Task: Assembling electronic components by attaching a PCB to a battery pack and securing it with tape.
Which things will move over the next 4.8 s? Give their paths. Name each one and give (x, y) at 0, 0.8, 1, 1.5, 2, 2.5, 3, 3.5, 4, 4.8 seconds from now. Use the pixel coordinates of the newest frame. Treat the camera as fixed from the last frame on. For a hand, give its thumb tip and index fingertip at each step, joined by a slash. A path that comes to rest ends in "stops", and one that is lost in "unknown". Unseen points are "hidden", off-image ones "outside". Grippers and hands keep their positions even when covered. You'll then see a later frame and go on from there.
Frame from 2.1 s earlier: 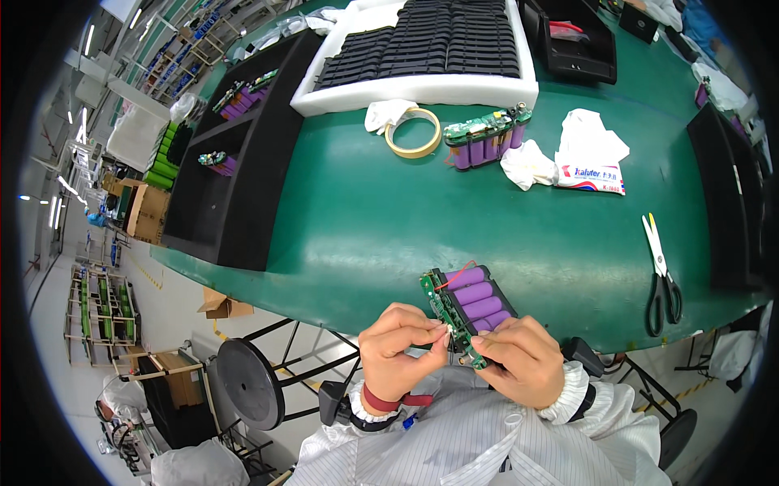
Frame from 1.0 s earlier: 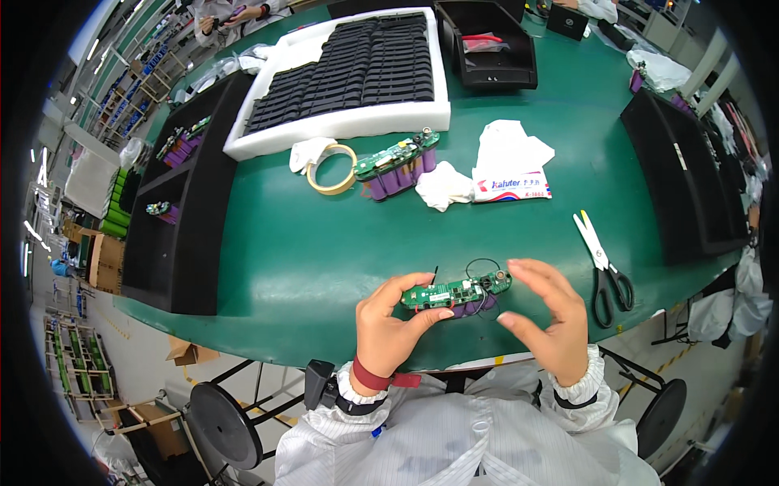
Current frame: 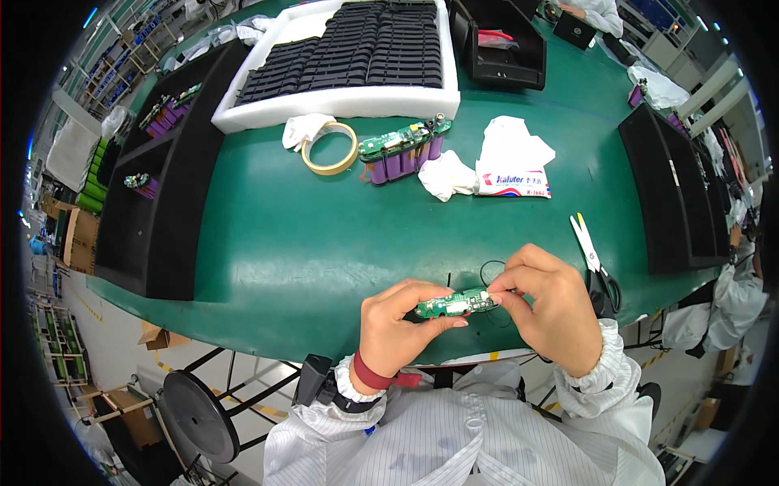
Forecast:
purple battery pack with green PCB: (460, 305) (462, 307) (468, 305) (506, 288) (501, 283) (437, 305) (480, 296) (444, 261) (437, 259) (437, 259)
black-handled scissors: (594, 266) (594, 266) (594, 266) (594, 266) (594, 266) (594, 266) (594, 266) (594, 266) (598, 268) (625, 361)
roll of amber tape: hidden hidden hidden hidden hidden hidden hidden (554, 351) (554, 351) (551, 387)
left hand: (461, 320)/(448, 293) (460, 322)/(449, 296) (466, 320)/(454, 295) (510, 303)/(495, 279) (507, 300)/(491, 277) (449, 317)/(431, 291) (465, 310)/(471, 273) (435, 263)/(430, 236) (524, 409)/(519, 376) (548, 368)/(548, 367)
right hand: (503, 296)/(504, 291) (500, 303)/(493, 293) (504, 298)/(498, 289) (539, 273)/(528, 262) (539, 269)/(527, 258) (493, 317)/(493, 288) (544, 315)/(542, 305) (624, 340)/(621, 332) (597, 299)/(609, 283) (625, 399)/(626, 359)

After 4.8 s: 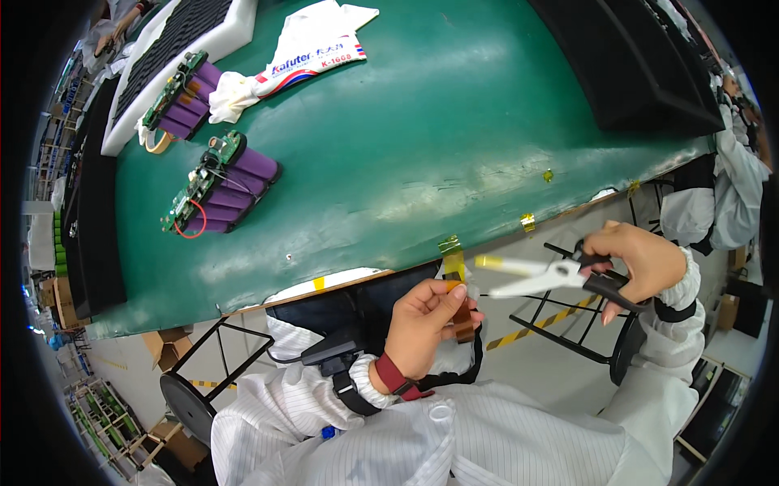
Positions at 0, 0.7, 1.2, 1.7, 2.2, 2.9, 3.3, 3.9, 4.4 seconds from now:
black-handled scissors: (572, 275) (517, 274) (522, 275) (541, 301) (457, 139) (457, 139) (457, 139) (476, 140) (535, 266)
roll of amber tape: (463, 321) (474, 330) (468, 360) (449, 359) (434, 336) (431, 326) (431, 318) (432, 323) (437, 334)
left hand: (460, 290)/(464, 288) (469, 299)/(476, 291) (482, 326)/(483, 329) (463, 329)/(463, 331) (446, 327)/(451, 305) (440, 303)/(444, 284) (436, 287)/(440, 275) (440, 302)/(436, 288) (443, 307)/(437, 312)
right hand: (596, 335)/(592, 266) (549, 320)/(575, 269) (554, 309)/(586, 266) (578, 340)/(591, 288) (508, 202)/(492, 174) (428, 265)/(430, 260) (444, 207)/(442, 174) (523, 170)/(520, 144) (577, 323)/(580, 246)

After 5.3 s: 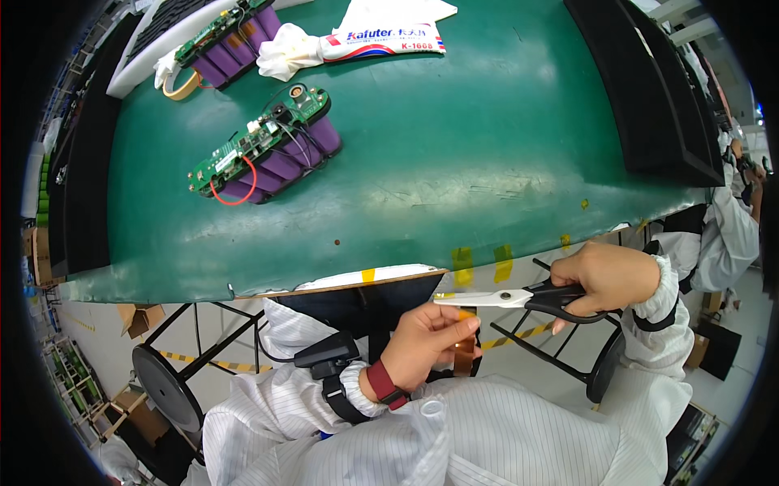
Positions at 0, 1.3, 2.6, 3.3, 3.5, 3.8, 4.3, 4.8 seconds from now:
black-handled scissors: (523, 298) (502, 159) (498, 191) (374, 344) (372, 345) (371, 330) (372, 328) (376, 318)
roll of amber tape: (465, 347) (353, 341) hidden hidden hidden hidden hidden hidden
left hand: (471, 322)/(473, 315) (363, 303)/(370, 288) (370, 363)/(395, 311) (378, 341)/(395, 322) (381, 343)/(395, 326) (378, 332)/(392, 313) (379, 331)/(391, 312) (384, 323)/(395, 302)
right hand: (556, 339)/(573, 295) (359, 276)/(361, 276) (522, 247)/(543, 213) (418, 256)/(414, 222) (400, 263)/(403, 244) (425, 242)/(437, 222) (394, 248)/(405, 235) (415, 267)/(425, 265)

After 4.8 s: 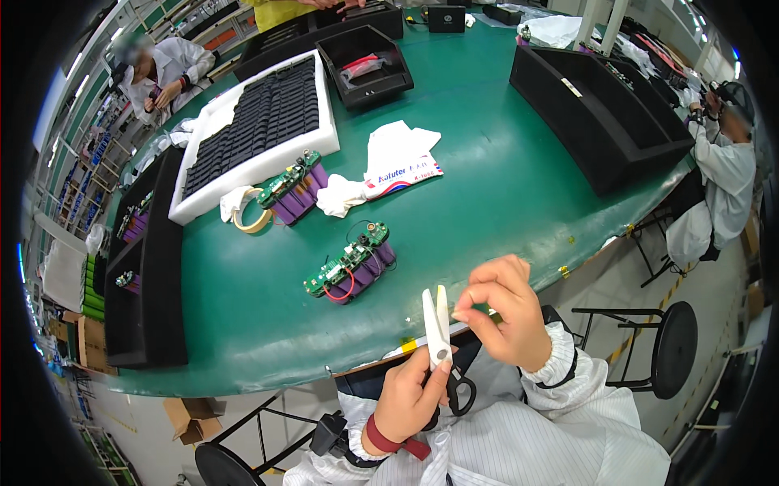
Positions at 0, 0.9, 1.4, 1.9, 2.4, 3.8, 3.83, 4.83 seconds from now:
purple battery pack with green PCB: (352, 265) (352, 265) (352, 265) (352, 265) (352, 265) (361, 289) stops
black-handled scissors: (442, 355) (420, 355) (437, 325) (500, 210) (491, 211) stops
left hand: (448, 363)/(453, 350) (420, 357)/(427, 347) (441, 329)/(449, 308) (300, 270)/(293, 246) (335, 269)/(319, 231) (349, 281)/(347, 263) stops
right hand: (459, 314)/(463, 308) (560, 275)/(566, 269) (471, 380)/(474, 331) (518, 238)/(521, 210) (462, 268)/(459, 242) (384, 283)/(384, 276) (384, 282)/(384, 275) (379, 280)/(382, 270)

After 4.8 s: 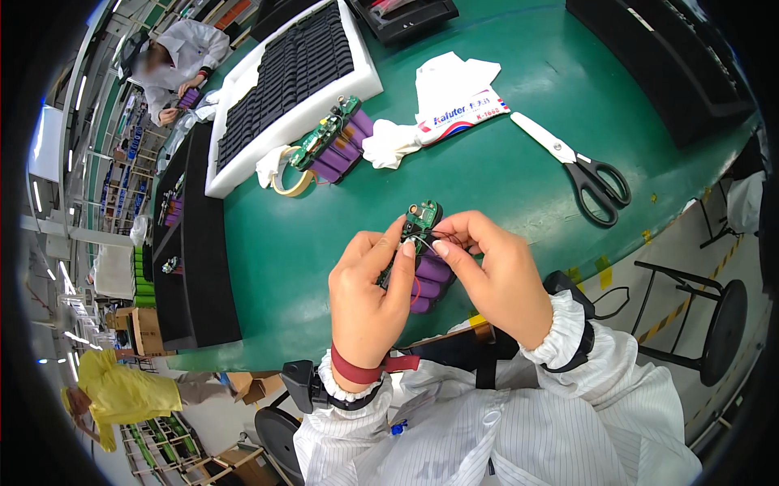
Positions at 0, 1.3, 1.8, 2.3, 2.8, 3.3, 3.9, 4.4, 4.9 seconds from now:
left hand: (406, 246)/(403, 220) (425, 260)/(418, 234) (429, 260)/(421, 236) (424, 258)/(419, 234) (425, 258)/(419, 234) (420, 253)/(414, 230) (424, 235)/(400, 231) (422, 238)/(401, 236) (416, 232)/(399, 235)
right hand: (443, 247)/(445, 233) (453, 257)/(461, 237) (459, 259)/(455, 245) (452, 264)/(452, 249) (449, 268)/(454, 255) (446, 270)/(448, 256) (443, 259)/(441, 253) (441, 271)/(442, 264) (437, 260)/(441, 263)

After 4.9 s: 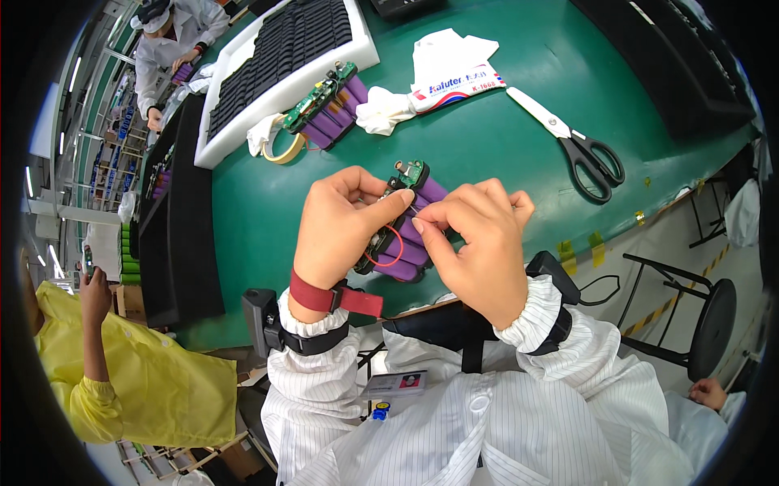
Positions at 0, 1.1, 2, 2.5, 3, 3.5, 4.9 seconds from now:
purple battery pack with green PCB: (402, 222) (401, 232) (405, 231) (402, 232) (399, 235) (407, 239) (418, 238)
left hand: (408, 196)/(390, 199) (408, 191)/(396, 200) (406, 195)/(395, 202) (402, 194)/(391, 204) (372, 182)/(389, 207) (406, 228)/(393, 218) (421, 225)/(400, 220)
right hand: (429, 225)/(433, 228) (424, 218)/(412, 212) (419, 214)/(418, 200) (415, 218)/(420, 221) (421, 226)/(419, 218) (426, 242)/(418, 228) (441, 243)/(446, 238)

